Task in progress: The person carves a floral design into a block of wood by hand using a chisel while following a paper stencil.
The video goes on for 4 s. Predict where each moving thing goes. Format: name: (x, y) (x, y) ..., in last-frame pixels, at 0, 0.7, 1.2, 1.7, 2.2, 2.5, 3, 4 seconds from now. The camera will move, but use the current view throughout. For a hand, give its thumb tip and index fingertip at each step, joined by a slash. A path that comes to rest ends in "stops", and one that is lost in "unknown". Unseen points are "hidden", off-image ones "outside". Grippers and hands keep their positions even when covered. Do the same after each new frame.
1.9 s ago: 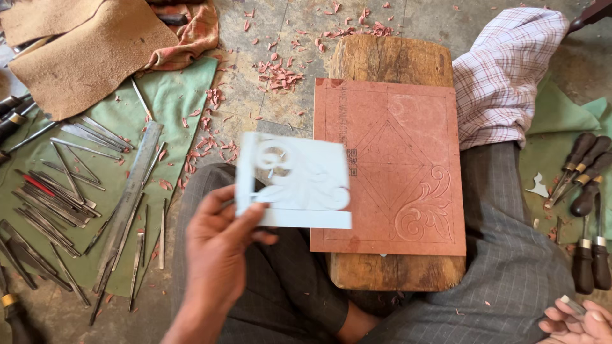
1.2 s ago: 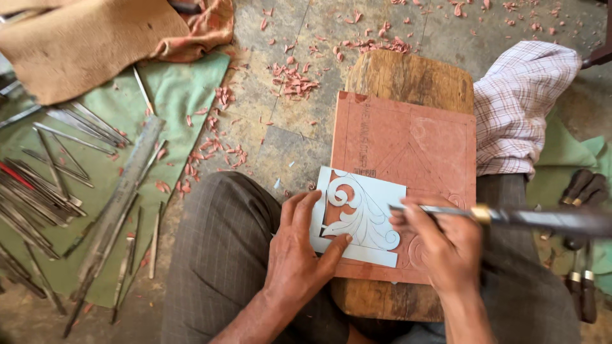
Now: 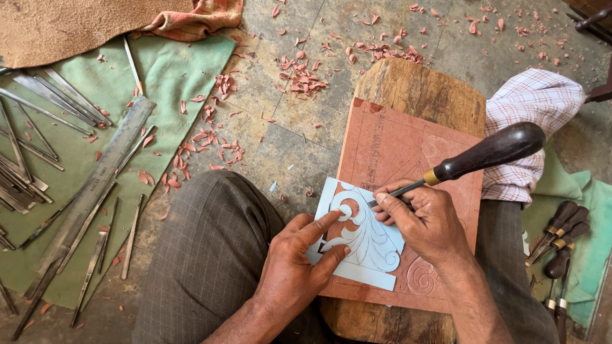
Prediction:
chisel with dark wooden handle and brass ferrule: (449, 169) (434, 153) (437, 153) (452, 169) (445, 161) (436, 153) (439, 155) (443, 160)
left hand: (345, 252)/(339, 213) (348, 248)/(338, 202) stops

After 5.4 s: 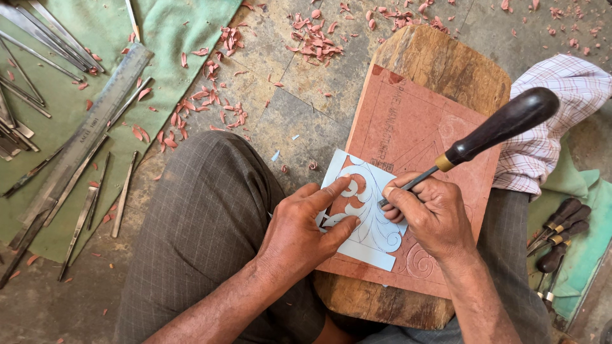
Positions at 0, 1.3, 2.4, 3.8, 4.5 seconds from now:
chisel with dark wooden handle and brass ferrule: (463, 150) (443, 156) (425, 164) (496, 193) (497, 179)
right hand: (393, 190)/(387, 196) (392, 207)/(387, 209) (391, 217)/(386, 208) (410, 209)/(403, 207) (409, 196)/(402, 194)

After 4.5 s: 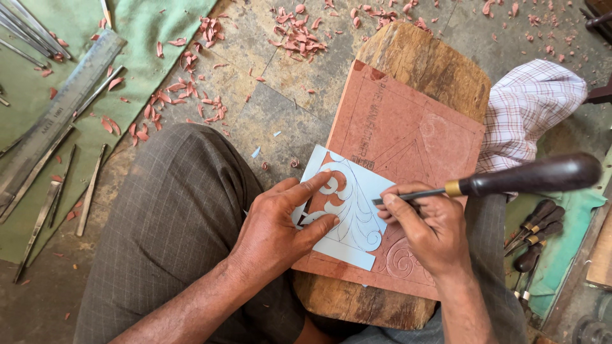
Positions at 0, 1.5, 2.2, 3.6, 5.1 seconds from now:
chisel with dark wooden handle and brass ferrule: (478, 184) (456, 145) (437, 126) (445, 148) (450, 165)
right hand: (393, 199)/(386, 197) (379, 177)/(372, 178) (372, 172)/(368, 179) (377, 188)/(373, 193) (384, 205)/(378, 207)

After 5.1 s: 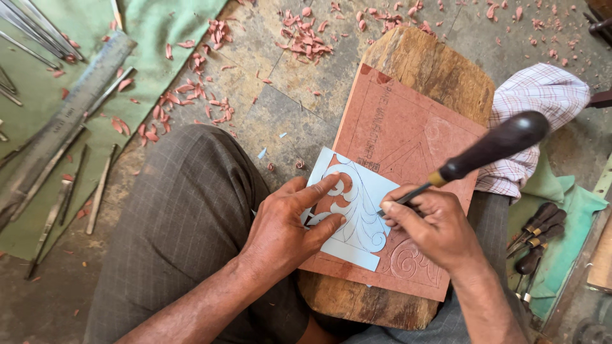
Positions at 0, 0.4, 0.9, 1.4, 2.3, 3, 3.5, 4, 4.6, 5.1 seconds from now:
light blue floral paper stencil: (347, 208) (352, 217) (358, 257) (366, 323) (397, 288) (365, 312) (360, 291) (372, 185) (368, 181) (366, 173)
chisel with dark wooden handle and brass ferrule: (456, 167) (523, 286) (466, 341) outside outside outside outside (456, 341) (487, 266) (448, 184)
light blue paper offcut: hidden hidden hidden hidden (380, 270) (376, 287) (374, 299) (506, 265) hidden hidden
left hand: (340, 221)/(338, 173) (337, 212)/(331, 176) (339, 271)/(315, 229) (393, 321)/(393, 247) (390, 306)/(394, 275) (377, 299)/(372, 280) (350, 260)/(350, 251) (343, 194)/(346, 158) (341, 201)/(308, 139) (334, 190)/(336, 176)
right hand: (391, 206)/(385, 209) (451, 234)/(444, 219) (408, 271)/(409, 275) (396, 313)/(422, 310) (392, 301)/(414, 319) (375, 304)/(391, 321) (388, 319)/(404, 335) (529, 342)/(522, 325) (406, 240)/(395, 235) (373, 200)/(364, 201)

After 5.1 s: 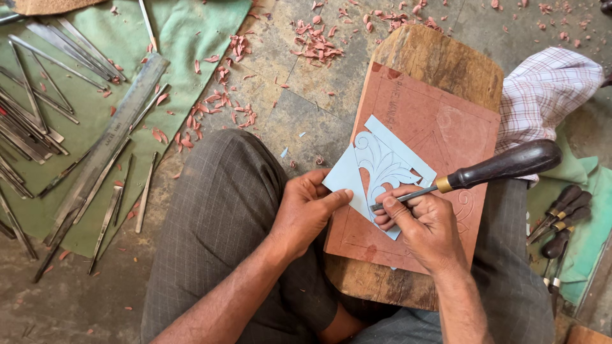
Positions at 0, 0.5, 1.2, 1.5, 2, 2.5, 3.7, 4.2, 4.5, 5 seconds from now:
chisel with dark wooden handle and brass ferrule: (462, 179) (456, 171) (439, 155) (436, 155) (433, 157) (431, 160) (422, 169) (433, 178) (483, 186) (464, 178)
right hand: (388, 199)/(379, 201) (386, 199)/(380, 202) (379, 196)/(377, 202) (379, 197)/(375, 204) (380, 202)/(377, 205) (380, 205)/(377, 212) (380, 218)/(384, 222) (385, 218)/(388, 223) (397, 196)/(390, 195) (385, 196)/(379, 197)

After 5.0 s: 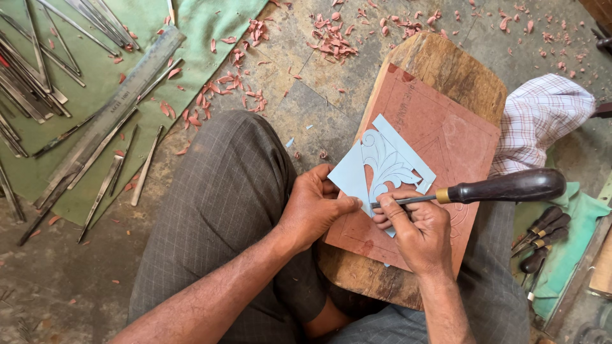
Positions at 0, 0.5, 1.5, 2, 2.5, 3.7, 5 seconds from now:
light blue floral paper stencil: (381, 173) (378, 173) (379, 173) (378, 171) (376, 172) (378, 170) (393, 185)
chisel with dark wooden handle and brass ferrule: (464, 193) (446, 166) (450, 176) (450, 182) (448, 193) (468, 206) (478, 302)
left hand: (357, 201)/(350, 179) (358, 193)/(356, 183) (357, 193)/(354, 182) (357, 193)/(353, 183) (357, 192)/(354, 182) (366, 187)/(354, 175) (362, 191)/(336, 140)
right hand: (386, 200)/(380, 201) (381, 193)/(376, 195) (383, 203)/(377, 208) (383, 208)/(379, 213) (380, 212)/(376, 213) (392, 209)/(388, 210) (409, 251)/(406, 241)

